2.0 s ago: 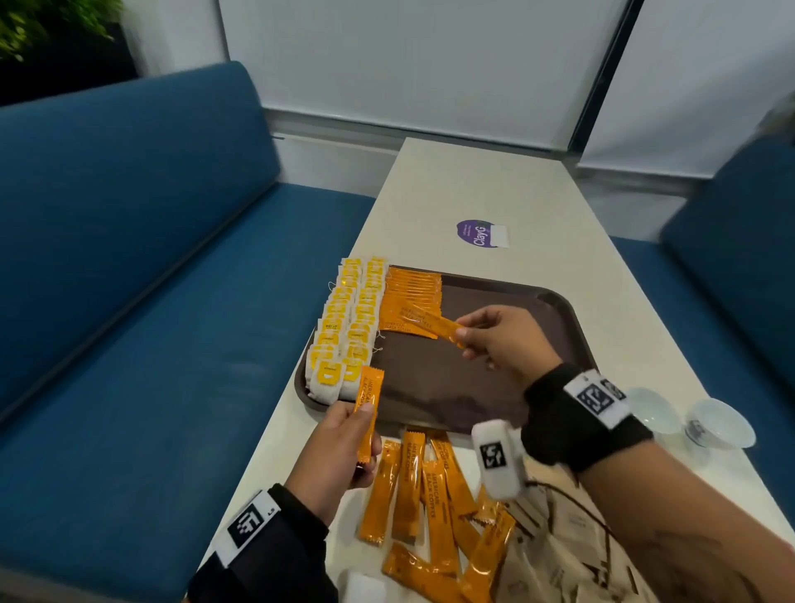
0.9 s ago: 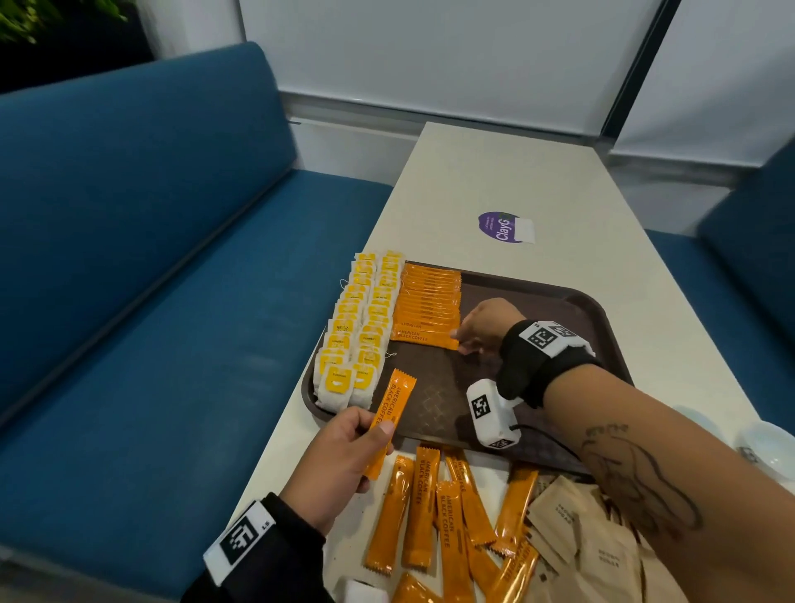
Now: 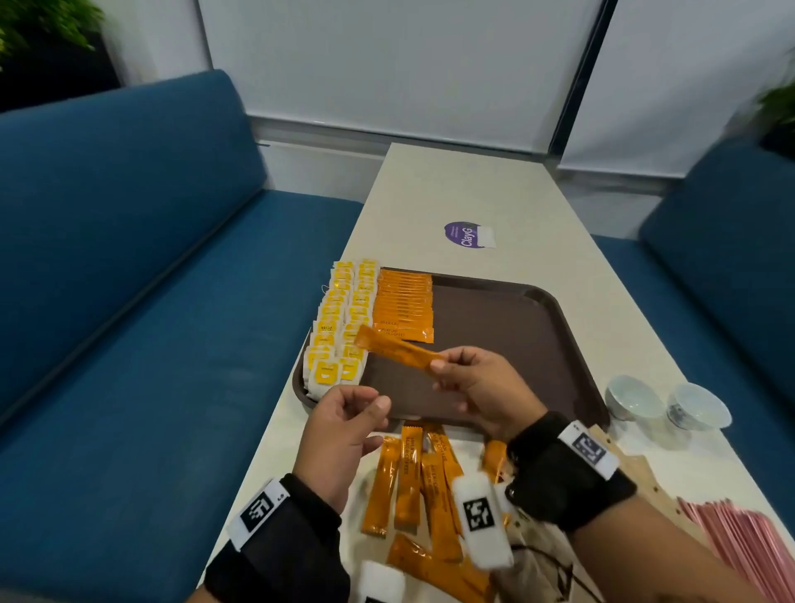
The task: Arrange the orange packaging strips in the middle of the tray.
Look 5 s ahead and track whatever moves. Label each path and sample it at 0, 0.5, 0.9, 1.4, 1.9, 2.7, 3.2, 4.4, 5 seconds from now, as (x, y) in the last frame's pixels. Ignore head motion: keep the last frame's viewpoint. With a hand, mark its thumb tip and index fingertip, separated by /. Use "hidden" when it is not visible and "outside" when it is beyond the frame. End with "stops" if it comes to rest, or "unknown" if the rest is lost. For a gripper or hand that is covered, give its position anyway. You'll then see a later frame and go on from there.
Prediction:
bunch of orange stick packets: (412, 485) (412, 485) (412, 485) (412, 485) (412, 485) (412, 485) (412, 485) (404, 445) (357, 426)
orange coffee stick packet: (435, 568) (435, 568) (435, 568) (435, 568) (435, 568) (435, 568) (435, 568) (435, 568) (409, 598)
orange coffee stick packet: (488, 527) (488, 527) (488, 527) (488, 527) (488, 527) (488, 527) (488, 527) (488, 527) (472, 537)
left hand: (385, 397)/(377, 395) (376, 420)/(375, 412) (382, 422)/(379, 416) (385, 432)/(382, 426) (383, 429)/(380, 423) (380, 432)/(377, 425) (406, 485)/(385, 434) (429, 450)/(430, 454) (373, 396)/(379, 406)
right hand: (433, 365)/(430, 365) (427, 338)/(431, 338) (419, 338)/(430, 342) (423, 339)/(430, 335) (428, 329)/(433, 331) (423, 327)/(433, 330) (456, 435)/(464, 411) (406, 487)/(403, 464) (405, 546)/(412, 508)

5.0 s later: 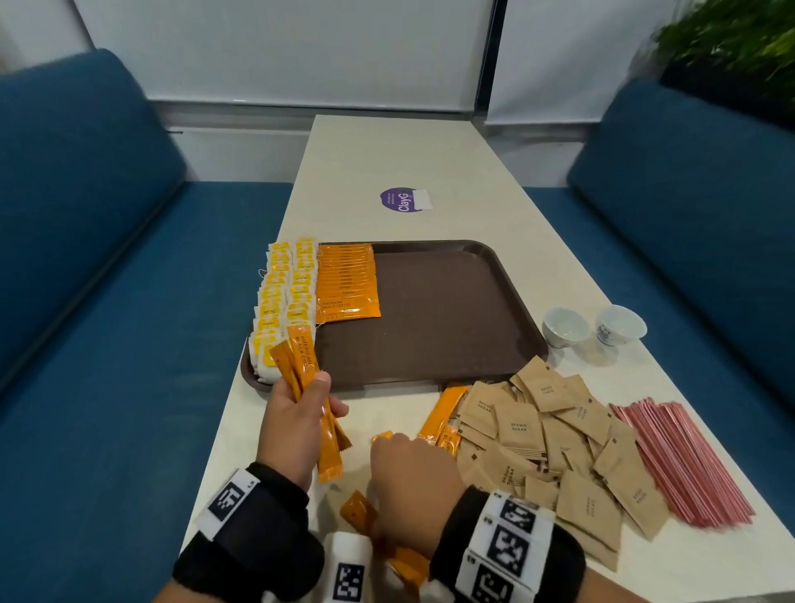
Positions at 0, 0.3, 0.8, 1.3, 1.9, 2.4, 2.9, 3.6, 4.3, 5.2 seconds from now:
bunch of orange stick packets: (311, 398) (306, 425) (330, 439) (328, 433) (360, 433) (353, 424) (361, 435) (321, 436) (302, 434) (290, 400)
orange coffee stick packet: (385, 542) (382, 467) (387, 426) (372, 446) (361, 384) (325, 380) hidden hidden hidden hidden
orange coffee stick packet: (429, 478) (422, 483) (408, 491) (432, 501) (432, 501) (445, 475) (441, 468) hidden hidden hidden
orange coffee stick packet: (442, 414) (442, 414) (442, 414) (442, 414) (442, 414) (442, 414) (442, 414) (440, 394) (408, 408) (366, 384)
left hand: (320, 367)/(328, 374) (338, 397)/(326, 408) (355, 416)/(346, 428) (349, 405)/(343, 421) (386, 399)/(390, 401) (371, 413)/(377, 410) (397, 428)/(394, 432) (347, 426)/(348, 415) (332, 429)/(334, 420) (328, 385)/(317, 382)
right hand: (373, 497)/(376, 462) (387, 475)/(387, 428) (380, 461)/(396, 446) (385, 468)/(393, 456) (377, 403)/(373, 408) (430, 428)/(448, 412) (431, 459)/(433, 427) (399, 424)/(394, 412) (372, 452)/(371, 454) (376, 401)/(381, 378)

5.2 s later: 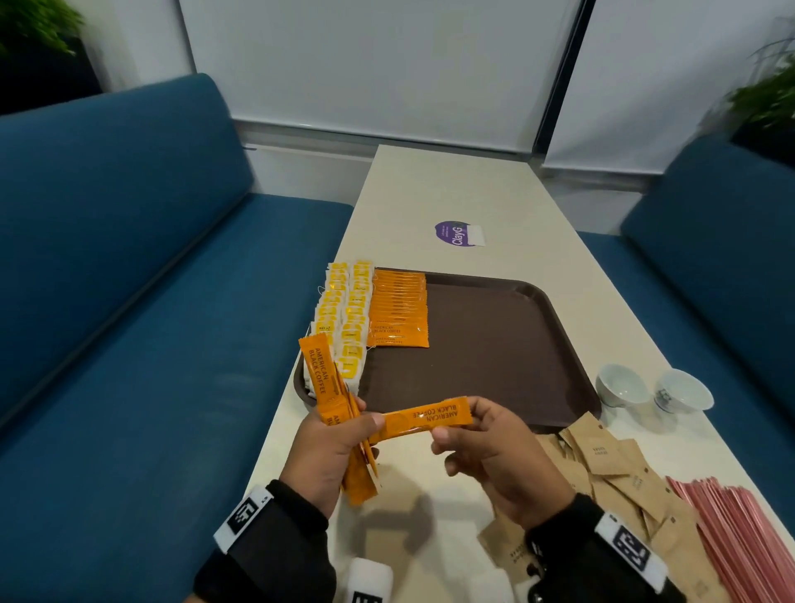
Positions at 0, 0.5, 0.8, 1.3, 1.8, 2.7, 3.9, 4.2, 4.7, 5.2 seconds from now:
bunch of orange stick packets: (342, 420) (356, 420) (355, 425) (355, 430) stops
orange coffee stick packet: (422, 418) (442, 340) (420, 334) (403, 333) (398, 332) (398, 341) (391, 335) (394, 340) (388, 340) (388, 334)
left hand: (380, 411)/(370, 407) (391, 409)/(388, 407) (390, 415)/(386, 412) (386, 417)/(383, 416) (384, 419)/(380, 418) (384, 417)/(381, 415) (382, 419)/(375, 419) stops
right hand: (428, 436)/(434, 413) (444, 372)/(431, 371) (435, 349)/(436, 343) (418, 343)/(434, 348) (408, 342)/(423, 338) (403, 340)/(407, 308) (396, 339)/(413, 301) (399, 340)/(419, 302) (395, 345)/(395, 336) (404, 337)/(408, 335)

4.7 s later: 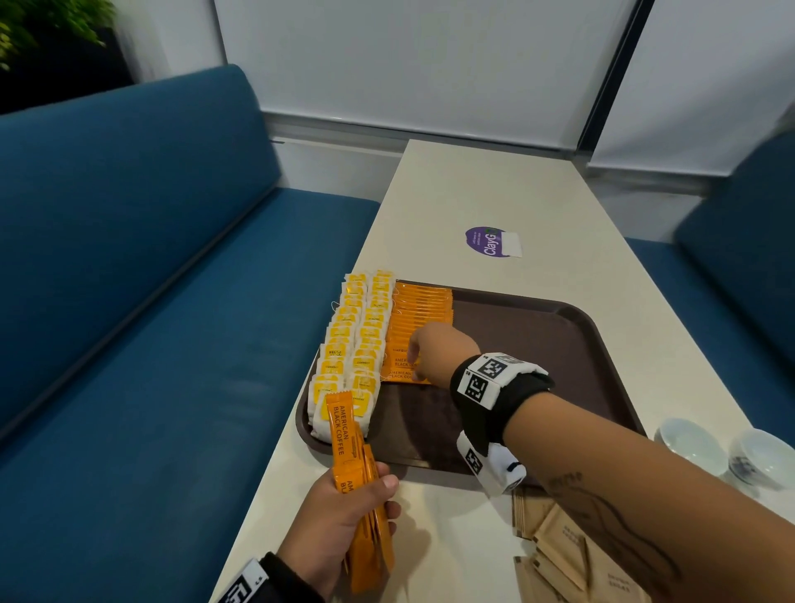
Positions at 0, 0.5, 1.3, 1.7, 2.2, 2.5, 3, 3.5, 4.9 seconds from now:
bunch of orange stick packets: (356, 487) (353, 486) (348, 486) (348, 490) (379, 478) (375, 480) (349, 486) stops
orange coffee stick packet: (405, 375) (406, 367) (400, 359) (416, 373) (416, 373) (416, 373) (416, 373) hidden hidden
orange coffee stick packet: hidden hidden hidden hidden (420, 488) (445, 460) (424, 384) (416, 384) (408, 375)
orange coffee stick packet: hidden hidden hidden hidden hidden (395, 470) (369, 476) stops
left hand: (395, 475)/(389, 470) (391, 475)/(383, 469) (385, 474)/(378, 468) (382, 469)/(383, 466) (424, 464)/(428, 446) (418, 465)/(419, 459) (386, 460)/(382, 455) (391, 462)/(387, 457) (390, 466)/(386, 459)
right hand: (413, 375)/(414, 362) (424, 365)/(430, 363) (407, 368)/(440, 326) (420, 340)/(455, 310) (406, 505)/(424, 467) (434, 459)/(442, 452) (428, 372)/(432, 366) (426, 358)/(433, 368) (436, 363)/(439, 368)

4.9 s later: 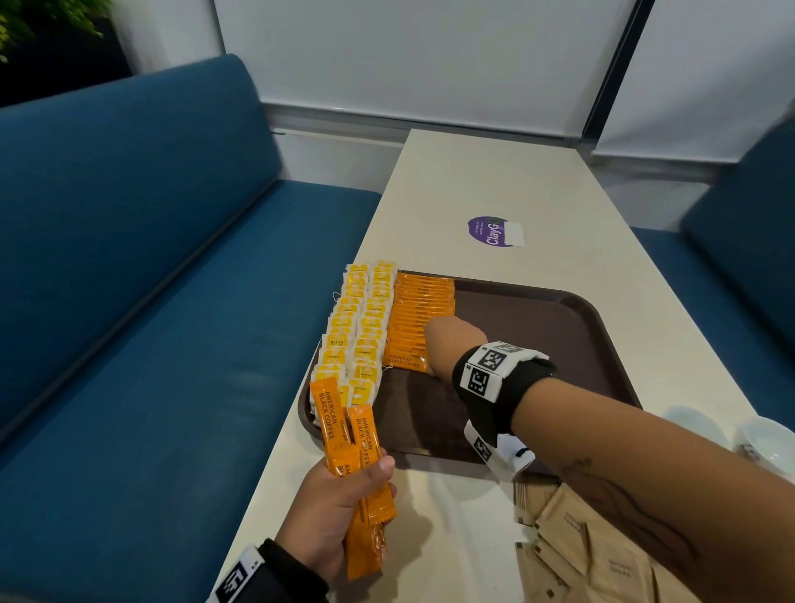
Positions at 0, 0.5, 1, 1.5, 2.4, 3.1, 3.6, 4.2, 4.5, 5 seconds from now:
bunch of orange stick packets: (354, 475) (358, 477) (372, 479) (348, 452) (347, 467) (343, 461) (345, 463) stops
orange coffee stick packet: (371, 464) (381, 466) (393, 465) (432, 382) (417, 367) (414, 386) (414, 386) hidden hidden hidden
orange coffee stick packet: hidden hidden hidden hidden hidden hidden (399, 492) (434, 383) (424, 380) (417, 373)
left hand: (392, 454)/(388, 447) (397, 456)/(387, 445) (417, 461)/(417, 466) (380, 419)/(381, 423) (380, 437)/(379, 444) (366, 426)/(372, 435) (373, 434)/(380, 441) (377, 435)/(374, 439) stops
right hand: (438, 353)/(441, 358) (428, 360)/(436, 351) (407, 487)/(417, 468) (462, 385)/(461, 381) (434, 364)/(443, 358) (397, 450)/(416, 427) (416, 498)/(417, 490) (461, 380)/(457, 381) (446, 376)/(450, 380) (438, 374)/(451, 349)

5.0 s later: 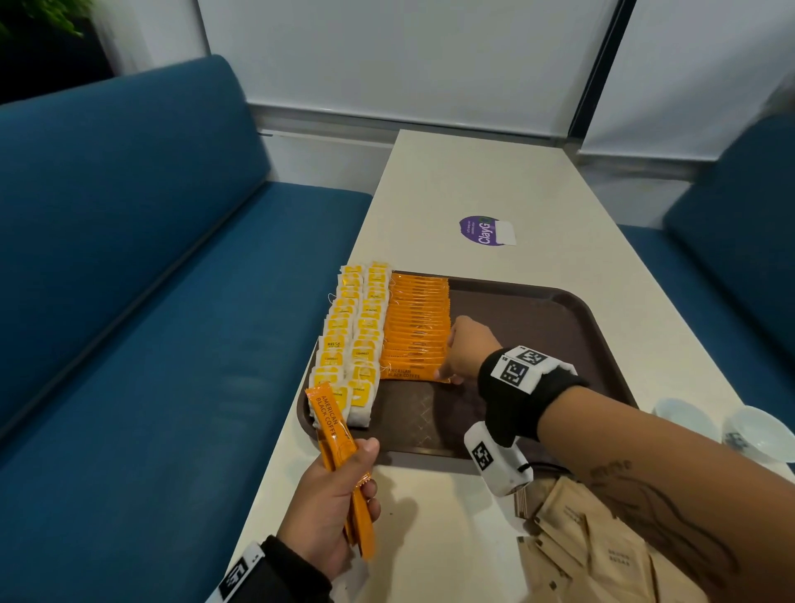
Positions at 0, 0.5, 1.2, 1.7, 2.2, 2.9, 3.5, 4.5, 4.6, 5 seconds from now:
bunch of orange stick packets: (344, 469) (343, 470) (359, 486) (363, 490) (348, 486) (351, 488) (357, 477) (384, 504) (381, 503) (361, 505)
orange coffee stick packet: hidden hidden (369, 436) (440, 393) (422, 388) (413, 381) (415, 388) stops
orange coffee stick packet: hidden hidden hidden hidden hidden (367, 499) (377, 473) (454, 459) stops
left hand: (375, 438)/(375, 446) (374, 443)/(372, 448) (411, 467)/(399, 468) (394, 455)/(390, 453) (368, 450)/(377, 445) (363, 448)/(377, 446) (357, 433)/(373, 426) (442, 495)/(416, 482) (432, 495)/(416, 484) (403, 464)/(396, 473)
right hand: (436, 374)/(447, 348) (435, 373)/(448, 340) (383, 434)/(399, 441) (446, 410)/(444, 403) (449, 389)/(449, 386) (435, 376)/(445, 372) (411, 406)/(430, 379) (439, 483)/(447, 471) (436, 489)/(443, 477) (439, 481)/(439, 481)

